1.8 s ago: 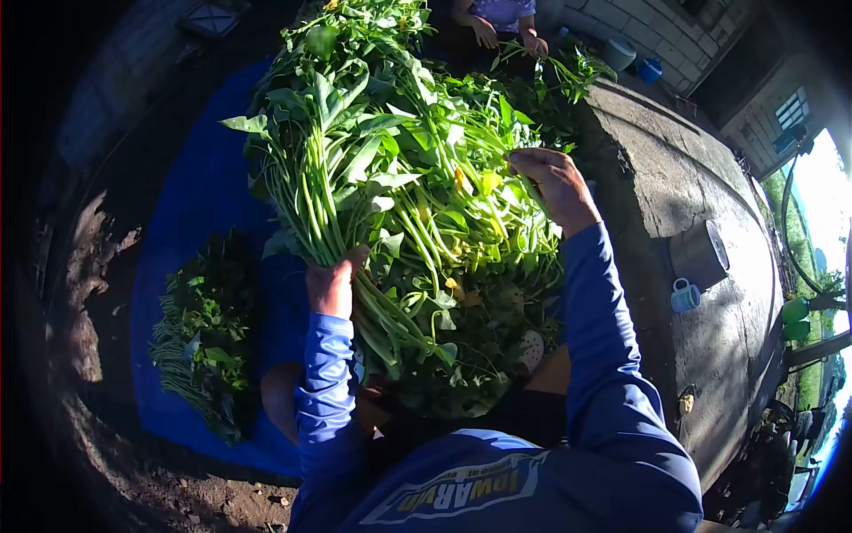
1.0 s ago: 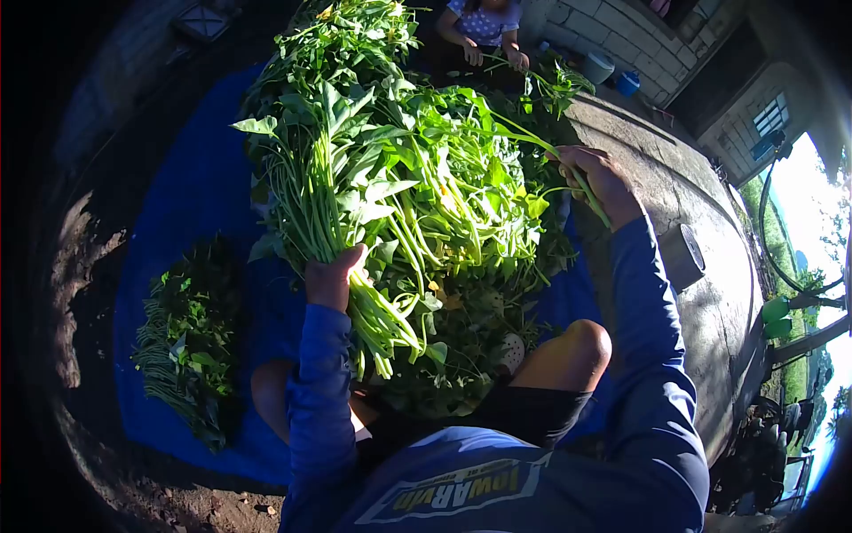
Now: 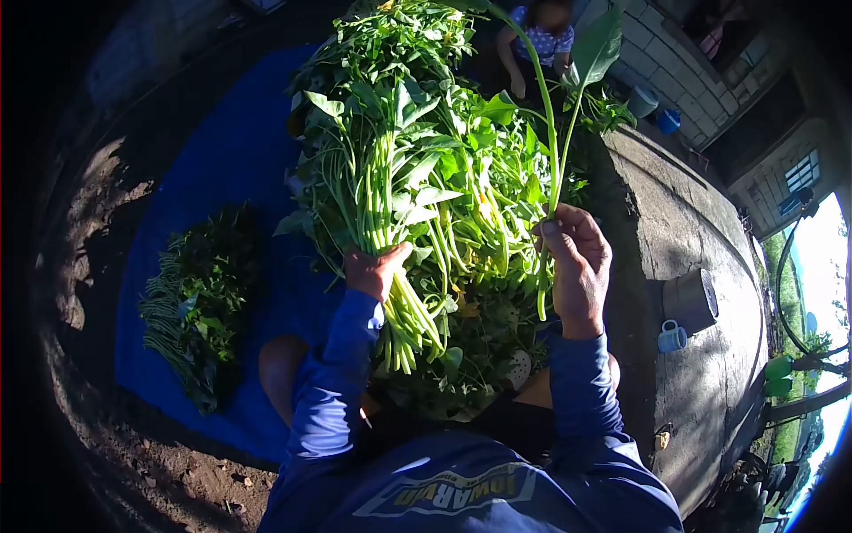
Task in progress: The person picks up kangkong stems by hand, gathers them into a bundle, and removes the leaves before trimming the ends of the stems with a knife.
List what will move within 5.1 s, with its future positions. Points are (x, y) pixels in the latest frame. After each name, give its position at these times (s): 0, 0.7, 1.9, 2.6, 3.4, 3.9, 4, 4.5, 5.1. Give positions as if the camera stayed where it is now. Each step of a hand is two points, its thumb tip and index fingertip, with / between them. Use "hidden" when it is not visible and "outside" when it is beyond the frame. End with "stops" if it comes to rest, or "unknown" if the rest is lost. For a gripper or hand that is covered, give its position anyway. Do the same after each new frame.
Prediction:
bundle of kangkong stems: (377, 217) (378, 225) (381, 227) (369, 204) (375, 212) (378, 222) (380, 225) (383, 231) (318, 204)
kangkong stem: (552, 133) (436, 195) (390, 225) hidden hidden hidden hidden hidden hidden
kangkong stem: hidden hidden hidden (512, 170) (576, 143) (519, 133) (479, 151) (403, 234) hidden
left hand: (406, 246)/(396, 240) (412, 250)/(396, 242) (408, 264)/(399, 258) (390, 244)/(388, 242) (398, 248)/(384, 232) (404, 251)/(392, 240) (407, 254)/(393, 242) (413, 254)/(392, 245) (346, 228)/(335, 219)
right hand: (548, 227)/(551, 203) (462, 246)/(455, 243) (406, 291)/(405, 279) (527, 189)/(525, 187) (595, 207)/(595, 193) (534, 199)/(541, 186) (499, 222)/(503, 207) (425, 303)/(426, 291) (444, 257)/(455, 245)

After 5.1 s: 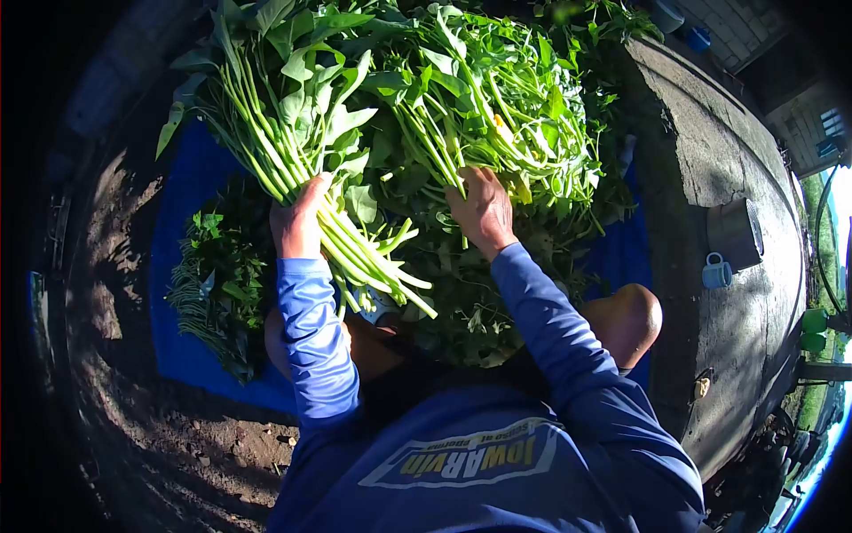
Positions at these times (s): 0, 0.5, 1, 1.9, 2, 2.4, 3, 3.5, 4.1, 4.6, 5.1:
bundle of kangkong stems: (290, 157) (279, 155) (303, 151) (364, 152) (366, 152) (366, 166) (333, 176) (344, 166) (283, 149) (271, 186) (299, 159)
kangkong stem: (433, 140) (458, 94) outside (376, 139) (384, 145) hidden hidden hidden hidden hidden hidden
kangkong stem: hidden hidden hidden hidden hidden hidden (453, 224) (453, 224) (453, 224) (397, 192) (549, 82)
left hand: (325, 176)/(315, 168) (319, 175)/(314, 169) (333, 175)/(328, 165) (396, 183)/(400, 181) (397, 183)/(404, 185) (402, 201)/(392, 192) (350, 187)/(361, 195) (344, 169)/(363, 179) (284, 147)/(300, 156) (273, 181)/(285, 195) (327, 179)/(335, 181)
right hand: (452, 188)/(464, 172) (489, 116)/(482, 111) (603, 60)/(594, 40) (429, 208)/(428, 182) (420, 217)/(428, 206) (406, 152)/(421, 153) (482, 177)/(477, 165) (458, 363)/(465, 357) (490, 201)/(485, 196) (463, 241)/(465, 228) (600, 186)/(591, 166)

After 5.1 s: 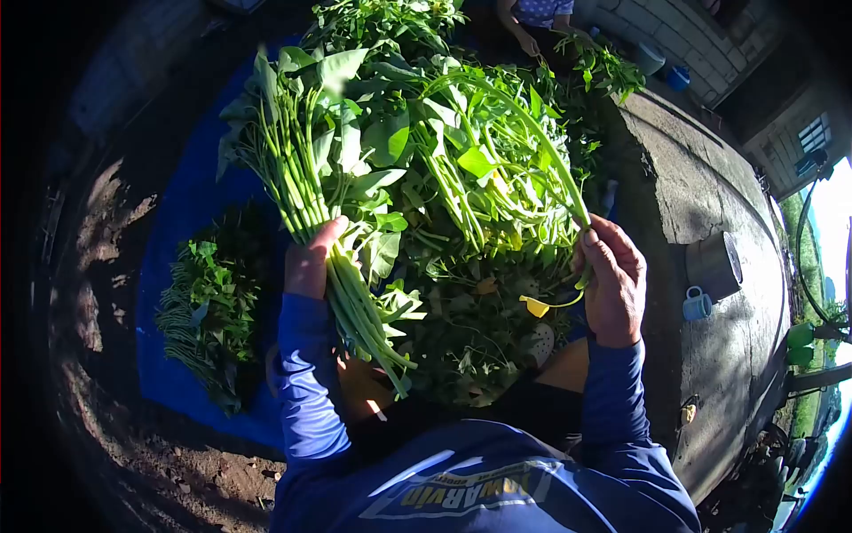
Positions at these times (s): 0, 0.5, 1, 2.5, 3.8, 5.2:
bundle of kangkong stems: (310, 200) (357, 201) (372, 203) (335, 214) (314, 194) (367, 203)
kangkong stem: (549, 147) (400, 192) (393, 216) hidden hidden hidden
left hand: (337, 222)/(343, 224) (389, 229)/(392, 233) (397, 229)/(387, 216) (351, 207)/(352, 211) (348, 214)/(346, 212) (404, 230)/(394, 223)
right hand: (589, 237)/(581, 219) (440, 247)/(437, 227) (426, 282)/(425, 269) (493, 320)/(489, 305) (495, 162)/(476, 142) (415, 239)/(412, 215)

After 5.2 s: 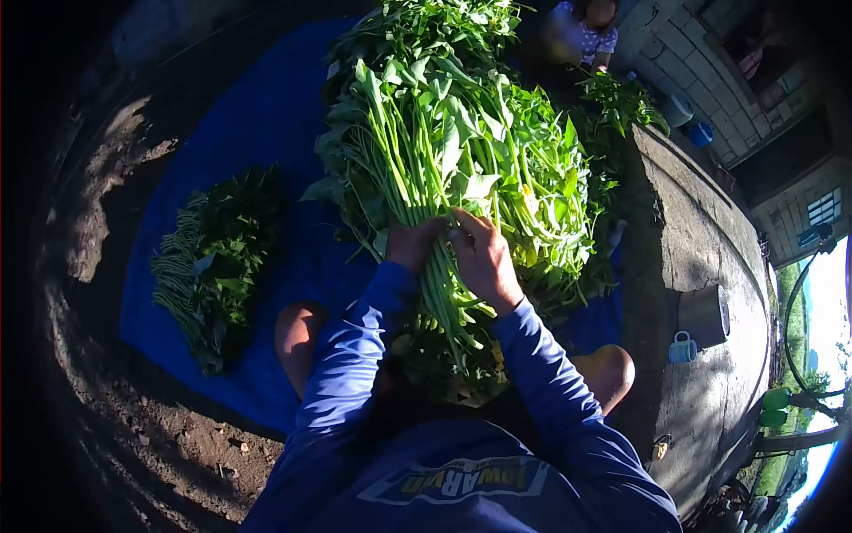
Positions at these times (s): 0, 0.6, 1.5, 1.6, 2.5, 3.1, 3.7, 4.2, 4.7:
bundle of kangkong stems: (410, 189) (388, 188) (376, 177) (375, 177) (394, 182) (400, 199) (381, 180) (395, 181) (393, 185)
kangkong stem: hidden hidden (508, 142) (520, 137) (550, 82) (421, 191) hidden hidden hidden
left hand: (441, 221)/(430, 214) (418, 226)/(415, 218) (406, 211)/(400, 202) (407, 211)/(394, 195) (429, 218)/(408, 196) (431, 224)/(424, 219) (411, 216)/(401, 206) (424, 227)/(403, 199) (419, 226)/(411, 212)
right hand: (455, 230)/(455, 208) (494, 210)/(499, 203) (512, 175)/(516, 168) (535, 162)/(533, 160) (563, 147)/(569, 133) (437, 250)/(433, 233) (502, 179)/(506, 175) (438, 173)/(446, 175) (425, 191)/(427, 195)

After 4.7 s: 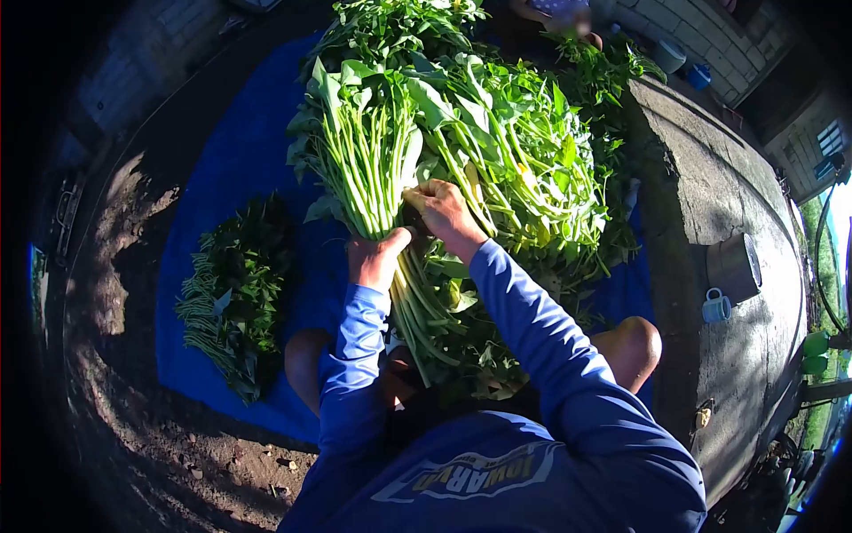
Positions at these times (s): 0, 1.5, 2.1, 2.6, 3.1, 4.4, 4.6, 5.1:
bundle of kangkong stems: (371, 197) (349, 197) (381, 192) (389, 208) (368, 209) (378, 192) (346, 172) (340, 199)
kangkong stem: hidden (516, 60) (447, 129) (411, 205) hidden hidden hidden hidden
left hand: (406, 233)/(397, 221) (383, 220)/(361, 203) (420, 214)/(416, 215) (412, 225)/(399, 224) (389, 221)/(390, 213) (389, 199)/(385, 193) (352, 186)/(353, 179) (368, 219)/(358, 210)
right hand: (408, 195)/(413, 198) (570, 112)/(545, 98) (482, 184)/(478, 161) (446, 260)/(440, 241) (508, 215)/(499, 203) (506, 343)/(497, 326) (515, 334)/(508, 318) (490, 180)/(492, 175)

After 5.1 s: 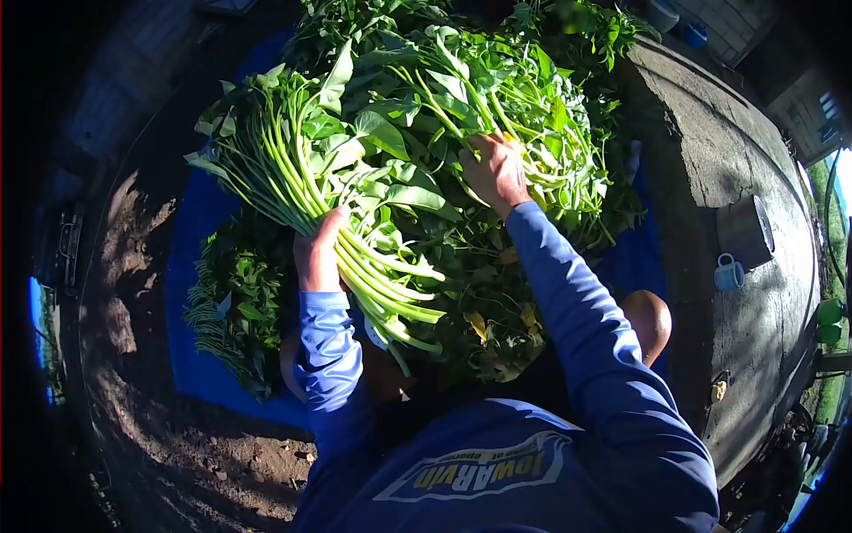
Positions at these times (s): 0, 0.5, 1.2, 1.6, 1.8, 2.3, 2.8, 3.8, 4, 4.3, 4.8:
bundle of kangkong stems: (309, 193) (311, 192) (335, 185) (364, 206) (360, 205) (336, 199) (335, 195) (355, 184) (381, 190) (356, 191) (346, 162)
kangkong stem: (450, 123) (446, 85) (379, 36) (382, 191) (378, 198) hidden hidden hidden hidden hidden hidden
left hand: (339, 210)/(330, 201) (342, 204)/(342, 201) (377, 194)/(372, 187) (393, 214)/(402, 207) (395, 213)/(390, 210) (354, 208)/(364, 202) (347, 191)/(347, 183) (372, 193)/(371, 188) (384, 193)/(385, 191) (355, 164)/(347, 153) (342, 149)/(338, 144)
right hand: (469, 153)/(471, 147) (480, 99)/(468, 94) (409, 62)/(408, 40) (409, 227)/(405, 210) (407, 236)/(404, 222) (476, 191)/(470, 175) (499, 334)/(498, 325) (525, 340)/(533, 325) (504, 315)/(488, 292) (524, 329)/(523, 316) (456, 356)/(448, 336)

